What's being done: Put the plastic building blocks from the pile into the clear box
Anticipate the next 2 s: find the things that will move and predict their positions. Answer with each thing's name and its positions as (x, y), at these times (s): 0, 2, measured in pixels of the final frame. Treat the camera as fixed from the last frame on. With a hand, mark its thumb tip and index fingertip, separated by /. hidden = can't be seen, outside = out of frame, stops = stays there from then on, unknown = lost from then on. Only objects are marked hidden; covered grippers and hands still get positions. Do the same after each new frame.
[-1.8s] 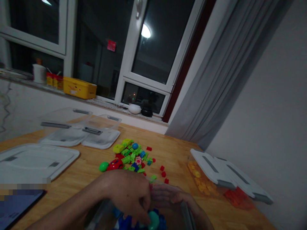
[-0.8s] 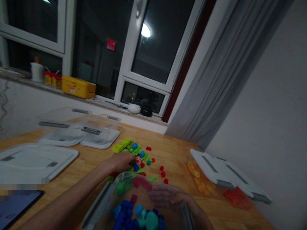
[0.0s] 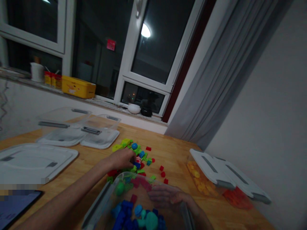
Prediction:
left hand: (130, 166)/(133, 165) (147, 171)/(151, 176)

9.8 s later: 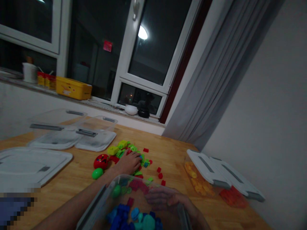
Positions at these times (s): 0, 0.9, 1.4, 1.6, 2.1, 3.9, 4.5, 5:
left hand: (140, 163)/(141, 162) (140, 163)/(139, 166) (139, 162)/(140, 166) (140, 160)/(140, 166) (141, 167)/(143, 165) (146, 215)/(157, 222) (147, 158)/(149, 158) (148, 176)/(150, 170)

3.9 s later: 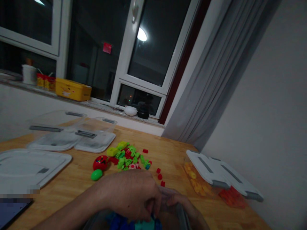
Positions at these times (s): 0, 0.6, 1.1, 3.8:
teal block: (148, 167) (148, 167) (148, 166) (146, 175)
left hand: (145, 216)/(156, 222) (147, 159)/(148, 158) (147, 177)/(150, 171) (145, 177)/(145, 176)

